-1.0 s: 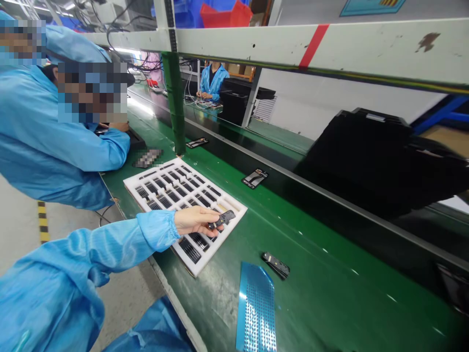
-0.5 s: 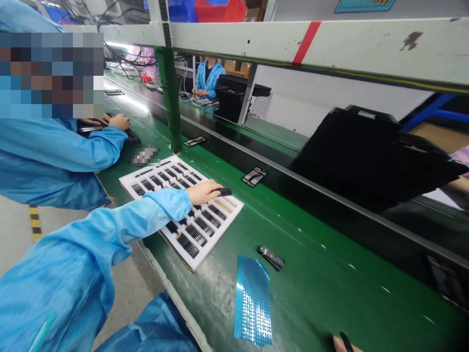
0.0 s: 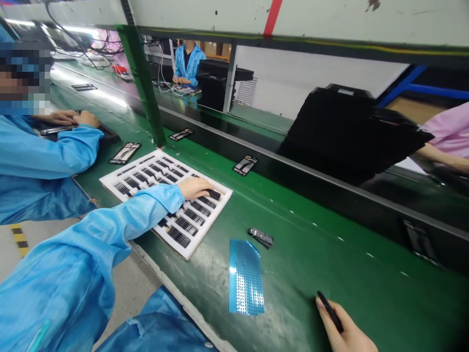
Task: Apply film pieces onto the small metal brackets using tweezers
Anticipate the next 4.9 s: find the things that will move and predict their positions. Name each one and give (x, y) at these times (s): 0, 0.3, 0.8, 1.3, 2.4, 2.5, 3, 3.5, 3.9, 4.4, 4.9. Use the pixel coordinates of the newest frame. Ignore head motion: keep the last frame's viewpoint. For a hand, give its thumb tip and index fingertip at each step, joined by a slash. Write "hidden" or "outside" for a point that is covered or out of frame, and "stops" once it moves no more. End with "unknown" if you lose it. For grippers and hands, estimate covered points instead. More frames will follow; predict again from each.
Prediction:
blue film sheet: (245, 278) (245, 278) (252, 286) (264, 300) (259, 318) (260, 316) (263, 310) (258, 314) (255, 317) stops
black tweezers: hidden (328, 313) (367, 334) (304, 292) (297, 297) (299, 297) (332, 305) (311, 298) (306, 298) stops
left hand: (209, 193)/(214, 190) (214, 195)/(217, 189) (249, 260)/(253, 245) (269, 271)/(281, 259) (270, 283)/(272, 286) (271, 283)/(271, 285) (269, 278)/(266, 280) (265, 280)/(266, 283) (265, 282)/(265, 287) stops

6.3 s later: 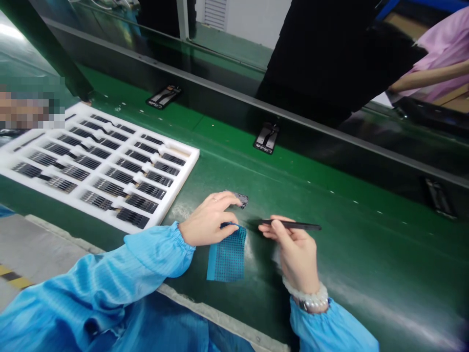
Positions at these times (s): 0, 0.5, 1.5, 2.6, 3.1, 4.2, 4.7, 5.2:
black tweezers: (289, 225) (273, 197) (273, 198) (254, 210) (261, 206) (307, 226) (271, 245) (284, 239)
small dark metal bracket: (238, 198) (237, 198) (237, 198) (240, 199) (243, 204) (264, 207) stops
left hand: (237, 226)/(235, 228) (232, 223)/(231, 224) (232, 223)/(231, 225) (231, 217)/(229, 217) (232, 223)/(228, 221) (239, 227)/(238, 227) (240, 230)/(245, 219) (239, 230)/(237, 230)
right hand: (271, 219)/(269, 216) (258, 192)/(259, 193) (258, 194)/(258, 194) (243, 204)/(243, 198) (245, 206)/(249, 199) (290, 216)/(287, 204) (249, 234)/(252, 225) (264, 233)/(263, 223)

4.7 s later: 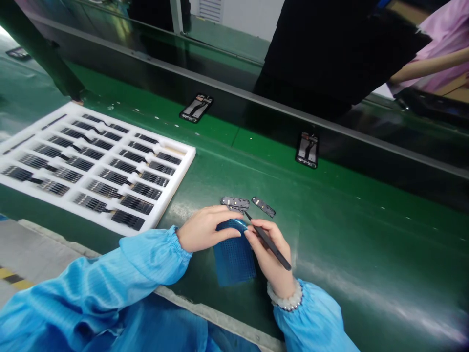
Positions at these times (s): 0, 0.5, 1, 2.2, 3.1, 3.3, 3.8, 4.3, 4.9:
black tweezers: (270, 243) (282, 238) (276, 234) (275, 235) (275, 235) (275, 235) (277, 235) stops
left hand: (238, 229)/(243, 218) (237, 229)/(235, 229) stops
right hand: (247, 232)/(250, 223) (262, 231)/(261, 222) (254, 233)/(251, 227) stops

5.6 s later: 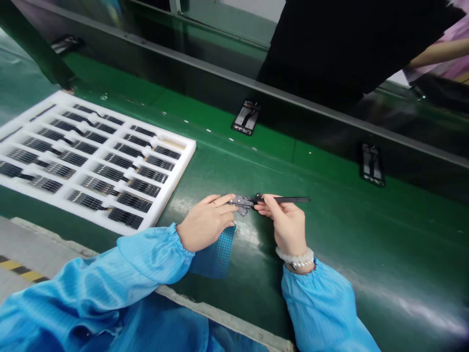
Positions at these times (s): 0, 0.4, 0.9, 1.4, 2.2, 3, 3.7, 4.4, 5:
blue film sheet: (215, 252) (215, 252) (215, 252) (214, 253) (213, 257) (213, 261) (214, 263) (225, 261) (225, 265)
black tweezers: (282, 199) (281, 199) (281, 199) (278, 205) (262, 218) (263, 220) (280, 221) (288, 241) (274, 242)
small dark metal bracket: (240, 201) (240, 201) (240, 201) (242, 201) (241, 208) (243, 210) (264, 203) stops
left hand: (234, 222)/(232, 223) (234, 221)/(233, 223) (233, 221)/(233, 223) (233, 221)/(233, 222) (235, 228)/(232, 227) (236, 232)/(236, 228) (236, 234)/(236, 230) (233, 231)/(235, 230) (231, 231)/(233, 234)
right hand: (263, 194)/(262, 195) (262, 194)/(261, 196) (262, 194)/(261, 195) (261, 201)/(259, 199) (250, 215)/(247, 208) (250, 218)/(249, 208) (262, 215)/(268, 207) (273, 229)/(265, 215) (255, 241)/(254, 232)

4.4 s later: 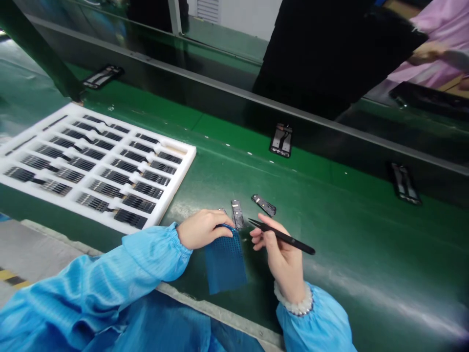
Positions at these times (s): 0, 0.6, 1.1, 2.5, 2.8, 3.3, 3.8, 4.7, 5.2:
blue film sheet: (225, 260) (225, 264) (224, 266) (206, 281) (206, 280) (206, 279) (203, 285) (220, 265) (226, 264)
black tweezers: (283, 238) (270, 239) (267, 238) (268, 238) (266, 237) (265, 241) (250, 249) (281, 210) (275, 241)
small dark metal bracket: (240, 212) (240, 212) (240, 212) (231, 235) (231, 235) (230, 235) (235, 238) (264, 204) (264, 205)
left hand: (232, 232)/(234, 230) (230, 231)/(232, 234) (229, 232)/(232, 235) (223, 246)/(222, 244) (224, 245)/(221, 244) (223, 246)/(221, 245) (224, 251)/(222, 249) (231, 231)/(230, 229) (232, 235)/(233, 232)
right hand: (269, 227)/(262, 215) (253, 239)/(251, 231) (250, 238)/(248, 230) (251, 236)/(250, 233) (250, 235)/(248, 233) (248, 239)/(246, 234) (244, 248)/(240, 233) (268, 209)/(271, 201) (261, 238)/(256, 229)

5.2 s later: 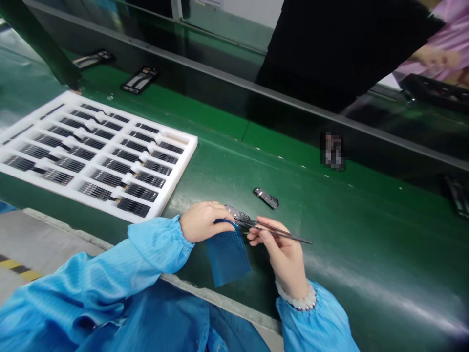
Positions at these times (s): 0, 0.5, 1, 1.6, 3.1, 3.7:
blue film sheet: (227, 254) (228, 258) (226, 260) (226, 261) (218, 263) (218, 262)
black tweezers: (276, 232) (274, 240) (272, 238) (273, 239) (278, 221) (274, 234)
right hand: (263, 229)/(257, 221) (252, 237)/(248, 227) (250, 237)/(246, 229) (252, 236)/(247, 230) (259, 217)/(257, 215) (258, 229)/(256, 221)

